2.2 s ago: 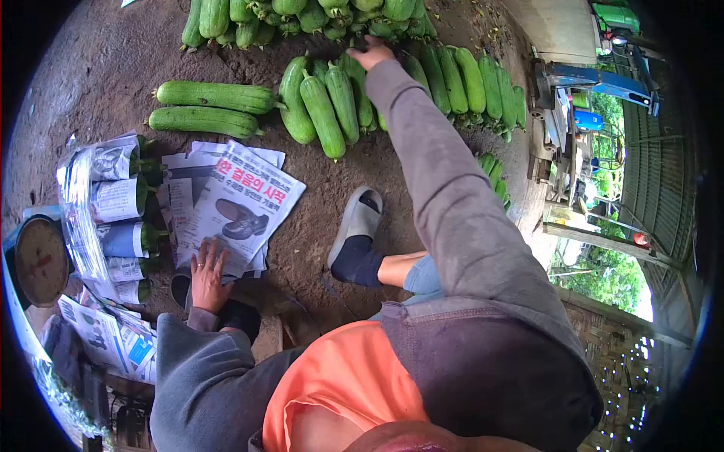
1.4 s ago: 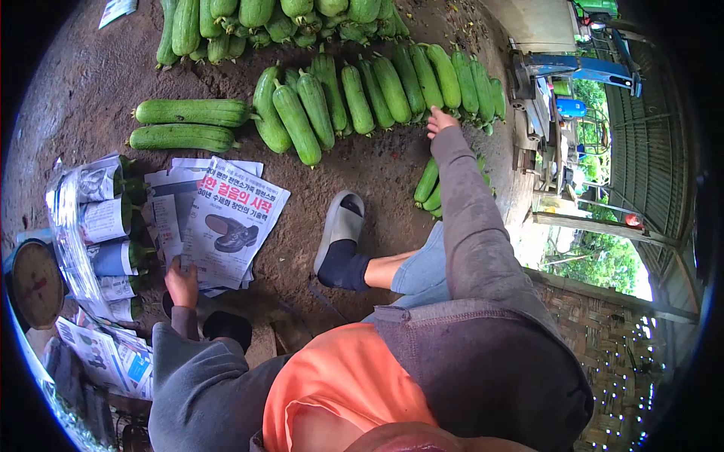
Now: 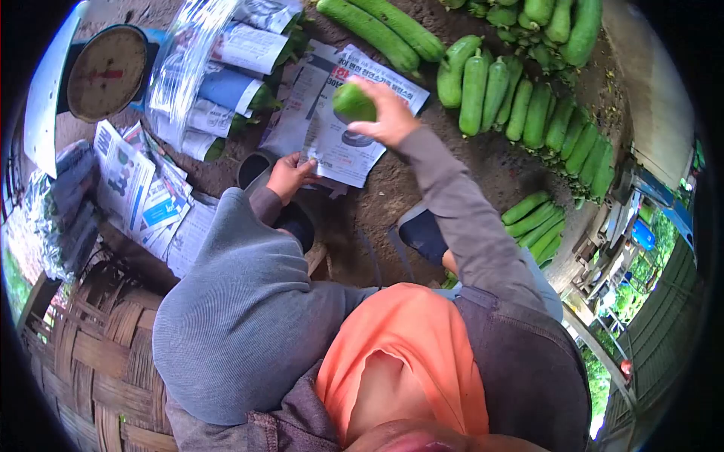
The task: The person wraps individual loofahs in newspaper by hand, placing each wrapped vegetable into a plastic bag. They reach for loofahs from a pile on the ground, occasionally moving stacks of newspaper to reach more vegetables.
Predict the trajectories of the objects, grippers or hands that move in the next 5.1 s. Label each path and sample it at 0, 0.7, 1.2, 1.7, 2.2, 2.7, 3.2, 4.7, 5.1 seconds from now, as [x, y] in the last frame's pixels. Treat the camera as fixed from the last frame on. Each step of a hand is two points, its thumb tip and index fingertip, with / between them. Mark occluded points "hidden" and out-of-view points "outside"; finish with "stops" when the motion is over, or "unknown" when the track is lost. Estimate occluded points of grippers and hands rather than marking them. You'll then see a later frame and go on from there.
green loofah: [354, 102] [346, 133] [353, 123] [351, 118] [336, 119] [268, 118] [240, 124] [187, 145] [199, 145]
newspaper sheet with red headline: [360, 127] [359, 106] [360, 104] [363, 100] [349, 105] [280, 119] [246, 129] [187, 145] [199, 145]
left hand: [315, 160]/[316, 159] [312, 155]/[312, 156] [316, 137]/[313, 119] [318, 115]/[313, 106] [310, 144]/[304, 135] [277, 113]/[282, 85] [188, 134]/[165, 126] [173, 154]/[169, 146] [284, 183]/[289, 172]
right hand: [353, 126]/[351, 79] [361, 171]/[363, 164] [358, 164]/[375, 157] [321, 192]/[312, 186] [356, 137]/[352, 112] [296, 142]/[333, 77] [260, 149]/[260, 114] [209, 167]/[199, 126] [400, 44]/[406, 29]

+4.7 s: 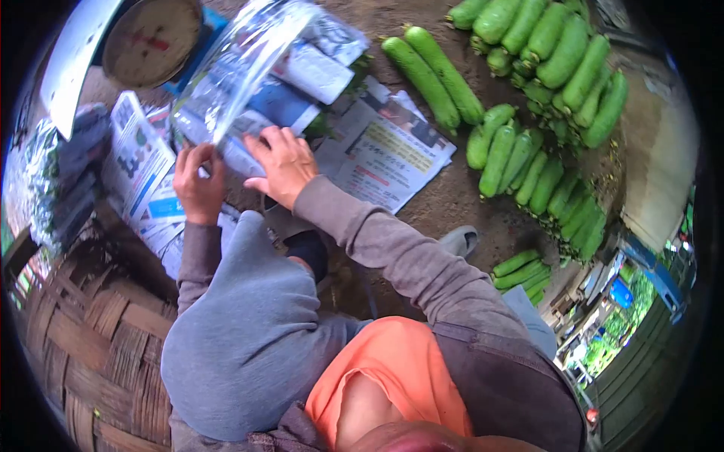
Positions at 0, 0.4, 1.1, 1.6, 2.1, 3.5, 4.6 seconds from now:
green loofah: [232, 153] [245, 159] stops
newspaper sheet with red headline: [232, 153] [245, 159] stops
green loofah: hidden hidden [562, 193] [562, 193] [562, 193] [572, 229] [403, 175]
newspaper sheet with yellow and red ad: [390, 156] [390, 156] [390, 156] [390, 156] [390, 156] [390, 156] [403, 165]
left hand: [212, 157]/[211, 148] [319, 214]/[328, 205] [322, 203]/[345, 179] [322, 211]/[347, 180] [321, 212]/[350, 182] [332, 198]/[348, 183] [365, 206]/[382, 168]
right hand: [249, 182]/[249, 136] [456, 108]/[464, 96] [555, 146]/[560, 139] [502, 124]/[526, 115] [553, 204]/[566, 209] [592, 228]/[579, 205] [414, 209]/[415, 204]

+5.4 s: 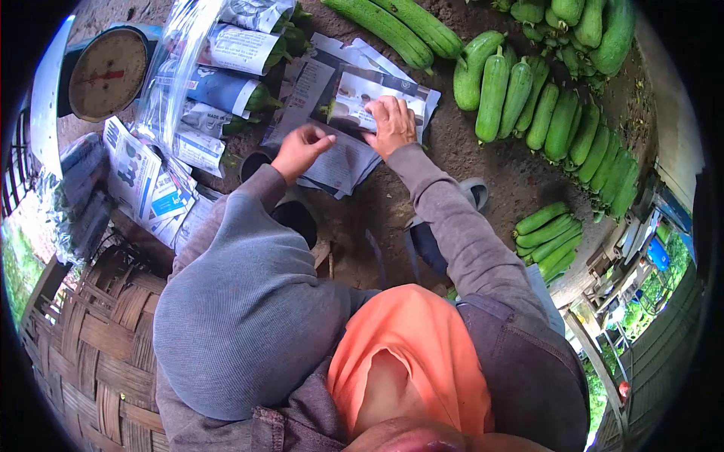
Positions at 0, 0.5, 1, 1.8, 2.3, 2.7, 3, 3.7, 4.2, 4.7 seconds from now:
green loofah: [368, 116] [313, 114] [256, 95] [209, 111] [211, 122] stops
newspaper sheet with yellow and red ad: [379, 104] [319, 117] [268, 96] [210, 111] [211, 122] stops
green loofah: [492, 96] [492, 96] [492, 96] [492, 96] [492, 99] [497, 95] [489, 104] [333, 135] [347, 137] [351, 142]
newspaper sheet with dark ad: [345, 130] [345, 130] [345, 130] [345, 130] [345, 130] [345, 130] [345, 130] [332, 117] [336, 122] [339, 119]
left hand: [332, 142]/[325, 139] [318, 119]/[329, 108] [265, 89]/[260, 73] [170, 123]/[167, 110] [299, 184]/[315, 151] [306, 164]/[324, 141] [309, 174]/[325, 156] [329, 178]/[333, 174] [313, 175]/[317, 167] [320, 179]/[321, 170]
right hand: [368, 131]/[369, 107] [319, 132]/[324, 109] [260, 148]/[282, 86] [189, 127]/[189, 102] [486, 55]/[504, 38] [496, 75]/[510, 47] [536, 98]/[540, 90] [348, 187]/[349, 172] [375, 178]/[385, 175] [365, 184]/[373, 179]

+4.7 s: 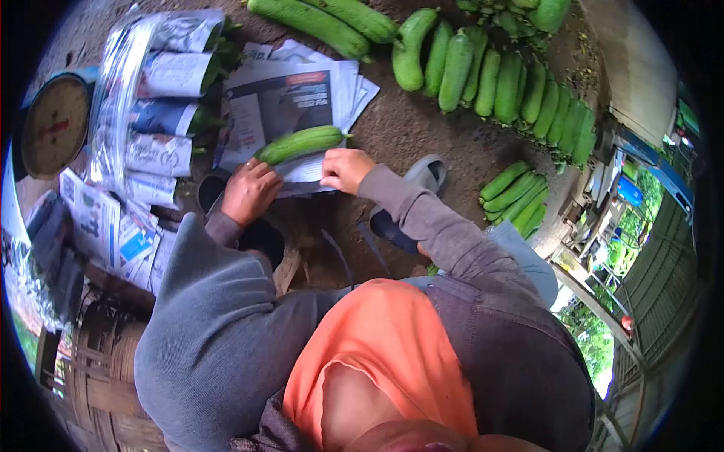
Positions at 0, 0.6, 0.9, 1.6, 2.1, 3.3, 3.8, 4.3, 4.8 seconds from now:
green loofah: [300, 145] [297, 146] [297, 146] [297, 146] [297, 146] [304, 144] [490, 63] [481, 67] [481, 67]
green loofah: [474, 63] [474, 63] [472, 70] [508, 98] [299, 106] [297, 104] [297, 104] [297, 104] [289, 105]
left hand: [276, 188]/[276, 180] [283, 214]/[291, 195] [281, 197]/[286, 185] [283, 193]/[286, 185] [279, 196]/[279, 190] [280, 195]/[280, 189] [281, 195]/[278, 189] [279, 192]/[276, 185] [280, 197]/[280, 192]
right hand: [322, 184]/[328, 177] [424, 62]/[432, 56] [466, 32]/[492, 29] [543, 104]/[538, 96] [340, 98]/[340, 101] [328, 155]/[323, 128] [481, 74]/[505, 70] [319, 191]/[319, 179] [308, 122]/[303, 96]

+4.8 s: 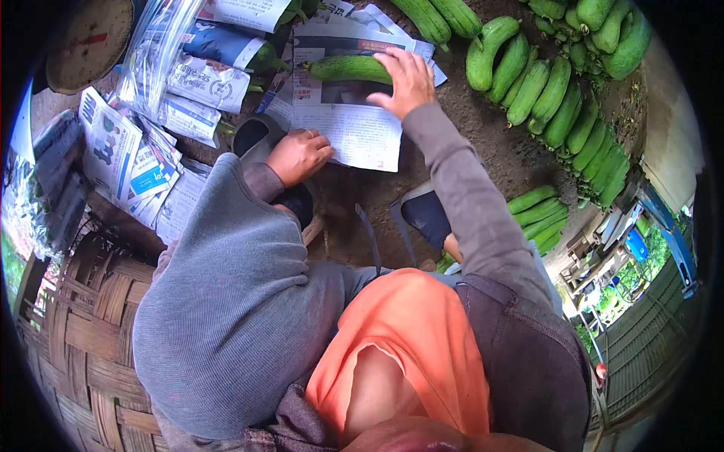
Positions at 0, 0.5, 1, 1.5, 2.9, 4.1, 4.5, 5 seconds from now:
green loofah: [356, 69] [357, 114] [343, 99] [330, 88] [222, 44] stops
newspaper sheet with dark ad: [348, 99] [354, 85] [352, 74] [338, 81] [222, 44] stops
curved green loofah: [483, 52] [483, 52] [483, 52] [483, 52] [481, 57] [366, 110] [352, 103] [327, 110]
newspaper sheet with colour photo: hidden hidden hidden hidden [355, 83] [361, 80] [357, 78] [339, 100]
left hand: [324, 160]/[325, 154] [325, 119]/[333, 111] [325, 141]/[324, 136] [338, 73]/[341, 56] [316, 160]/[343, 130] [331, 128]/[330, 120] [330, 94]/[332, 85] [331, 126]/[337, 118]
right hand: [373, 91]/[377, 64] [369, 122]/[370, 105] [350, 115]/[347, 90] [352, 118]/[382, 67] [499, 27]/[482, 15] [378, 122]/[386, 103] [359, 119]/[353, 105] [330, 130]/[342, 105]

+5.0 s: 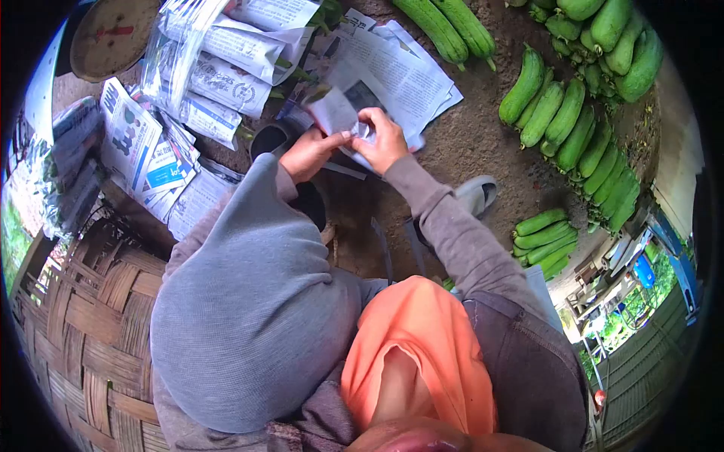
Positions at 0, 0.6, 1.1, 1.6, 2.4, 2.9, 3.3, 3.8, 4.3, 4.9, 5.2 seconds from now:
curved green loofah: [345, 122] [345, 101] [320, 17] [263, 7] outside [241, 8] [241, 2] [234, 1] stops
newspaper sheet with colour photo: [356, 113] [345, 101] [323, 18] [268, 8] outside [241, 8] [241, 2] [234, 1] stops
clear plastic bag: [181, 51] [181, 51] [189, 5] [170, 10] [176, 9] [186, 4] [201, 7] stops
left hand: [347, 138]/[353, 131] [363, 97]/[362, 94] [224, 14]/[209, 2] outside [214, 3]/outside [195, 27]/[195, 13] [228, 75]/[213, 30] [239, 87]/[225, 45] stops
right hand: [346, 142]/[359, 118] [364, 120]/[375, 94] [348, 45]/outside [269, 26]/outside [247, 3]/outside [253, 22]/outside [286, 21]/outside [582, 26]/[606, 17] outside outside outside

